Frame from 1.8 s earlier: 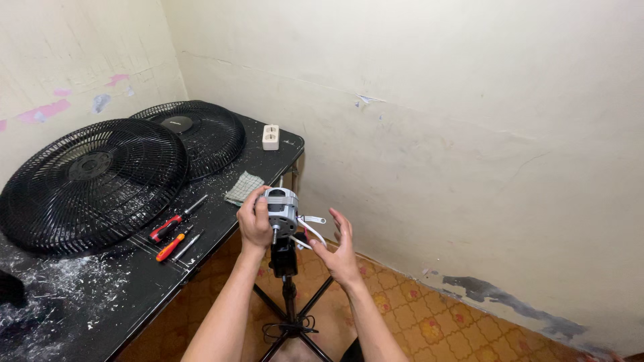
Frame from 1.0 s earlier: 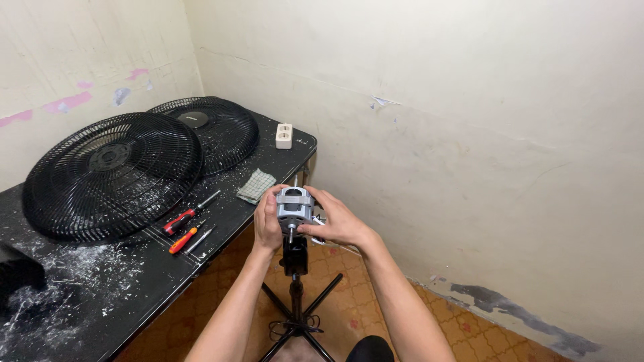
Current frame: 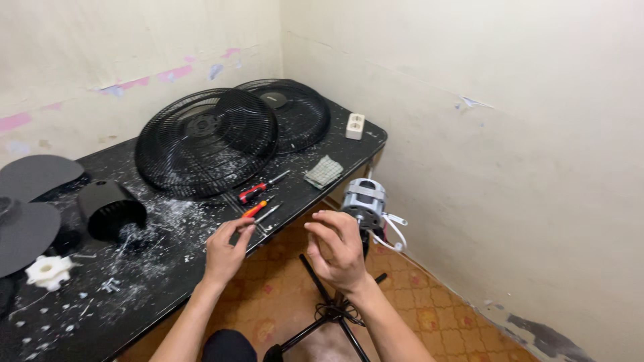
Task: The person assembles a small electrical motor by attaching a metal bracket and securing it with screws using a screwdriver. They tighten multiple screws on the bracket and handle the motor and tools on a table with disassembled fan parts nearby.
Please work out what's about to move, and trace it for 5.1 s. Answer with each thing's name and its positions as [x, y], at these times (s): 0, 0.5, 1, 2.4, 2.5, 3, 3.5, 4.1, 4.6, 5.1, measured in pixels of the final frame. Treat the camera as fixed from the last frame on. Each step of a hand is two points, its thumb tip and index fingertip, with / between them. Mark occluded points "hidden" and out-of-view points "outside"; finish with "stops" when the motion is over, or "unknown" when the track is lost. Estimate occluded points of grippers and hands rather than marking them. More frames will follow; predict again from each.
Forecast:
long silver screw: hidden hidden hidden hidden hidden hidden [225, 264] [296, 268] [363, 272] [373, 263]
left hand: [252, 229]/[251, 220] [121, 293]/[107, 280] [125, 297]/[113, 290] [137, 301]/[121, 295] [138, 300]/[122, 293] [128, 294]/[123, 283] [232, 262]/[225, 246] [314, 273]/[328, 249] [364, 281]/[366, 247] [368, 265]/[370, 258]
right hand: [312, 237]/[310, 224] [200, 255]/[190, 245] [197, 259]/[193, 245] [197, 258]/[195, 253] [198, 257]/[196, 251] [209, 253]/[203, 251] [248, 260]/[244, 257] [322, 268]/[324, 261] [371, 269]/[369, 265] [383, 265]/[380, 259]

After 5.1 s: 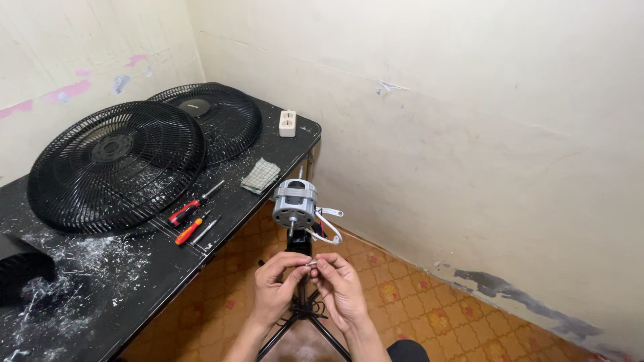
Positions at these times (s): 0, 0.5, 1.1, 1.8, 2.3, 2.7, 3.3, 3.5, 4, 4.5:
silver fan motor on black stand: [295, 204] [295, 204] [295, 204] [295, 204] [295, 204] [295, 204] [291, 204] [294, 205] [286, 205] [280, 204]
long silver screw: [311, 263] [312, 251] [305, 268] [294, 264] [296, 259] [319, 252] [351, 275] [355, 275] [348, 278] [331, 267]
left hand: [306, 266]/[306, 259] [313, 266]/[306, 249] [306, 273]/[309, 266] [273, 247]/[304, 230] [292, 257]/[306, 247] [258, 241]/[274, 251] [288, 212]/[299, 213] [293, 213]/[302, 214] [276, 208]/[287, 207] [266, 212]/[278, 207]
right hand: [322, 263]/[318, 257] [315, 256]/[311, 251] [314, 271]/[306, 270] [299, 271]/[300, 262] [301, 267]/[303, 258] [322, 256]/[325, 250] [354, 275]/[354, 271] [358, 278]/[358, 272] [351, 278]/[352, 275] [335, 269]/[335, 267]

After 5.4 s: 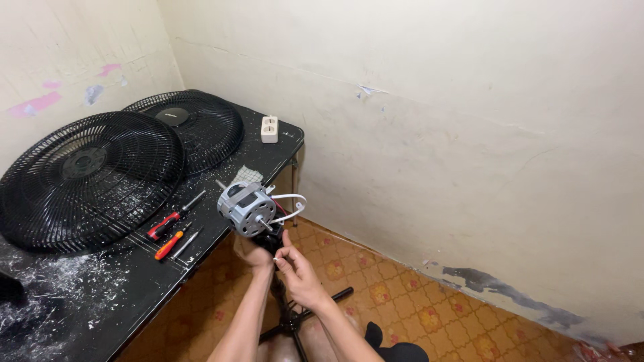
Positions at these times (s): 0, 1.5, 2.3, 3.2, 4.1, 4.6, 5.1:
silver fan motor on black stand: [249, 209] [273, 227] [283, 219] stops
left hand: [256, 228]/[255, 222] [237, 222]/[239, 210] [265, 225]/[265, 219] [270, 226]/[268, 222] [290, 237]/[274, 224] stops
right hand: [277, 259]/[275, 259] [278, 243]/[280, 234] [297, 228]/[295, 219] [296, 246]/[291, 234] [291, 243]/[290, 233] [296, 231]/[295, 220] [298, 229]/[298, 220]

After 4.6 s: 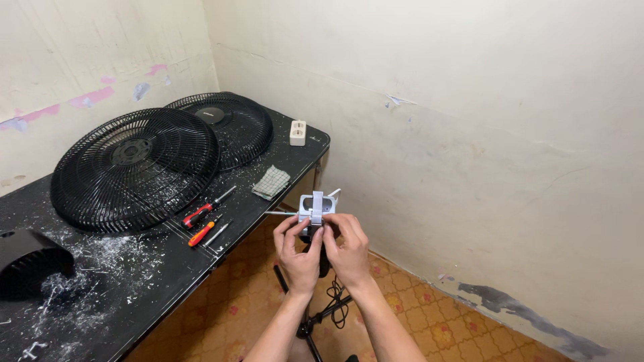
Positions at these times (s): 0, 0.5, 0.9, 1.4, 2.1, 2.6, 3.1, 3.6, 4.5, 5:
left hand: [320, 231]/[306, 220] [322, 232]/[308, 221] [321, 233]/[307, 221] [320, 234]/[307, 221] [319, 233]/[306, 222] [321, 235]/[308, 223] [317, 235]/[308, 222] [311, 237]/[308, 223] [289, 209]/[302, 214] [207, 226]/[206, 222]
right hand: [327, 226]/[327, 216] [329, 225]/[329, 216] [326, 224]/[329, 216] [326, 223]/[331, 214] [325, 212]/[326, 204] [331, 209]/[330, 203] [318, 227]/[331, 211] [312, 231]/[328, 226] [312, 223]/[328, 220] [315, 224]/[330, 220]

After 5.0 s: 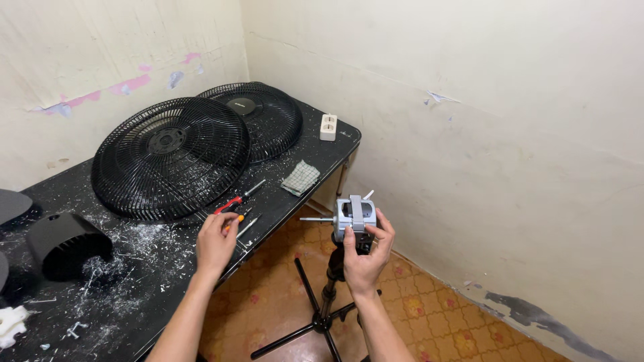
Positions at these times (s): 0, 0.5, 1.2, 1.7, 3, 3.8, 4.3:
orange and red screwdriver: [238, 220] [232, 222] [240, 209] [327, 236] [354, 236] [423, 229] [413, 227]
left hand: [236, 222]/[235, 218] [229, 231]/[222, 227] [237, 221]/[248, 222] [320, 243]/[324, 228] [350, 246]/[341, 229] [371, 241]/[356, 227] [361, 241]/[351, 227]
right hand: [349, 229]/[366, 227] [345, 229]/[363, 226] [345, 231]/[363, 227] [348, 230]/[365, 226] [335, 237]/[340, 222] [411, 229]/[413, 219] [399, 228]/[400, 217]

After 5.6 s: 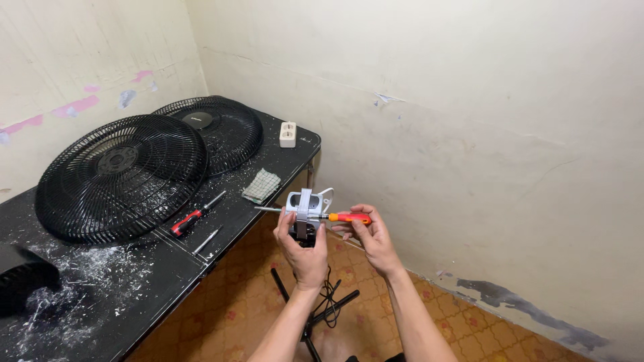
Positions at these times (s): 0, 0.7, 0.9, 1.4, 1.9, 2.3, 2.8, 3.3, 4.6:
orange and red screwdriver: [346, 217] [343, 226] [347, 226] [338, 229] [336, 231] [337, 232] [337, 235] stops
right hand: [355, 220]/[350, 209] [357, 234]/[351, 214] [360, 226]/[354, 204] [354, 232]/[345, 224] [344, 241]/[349, 228] [347, 244]/[355, 229] [345, 248]/[353, 231] stops

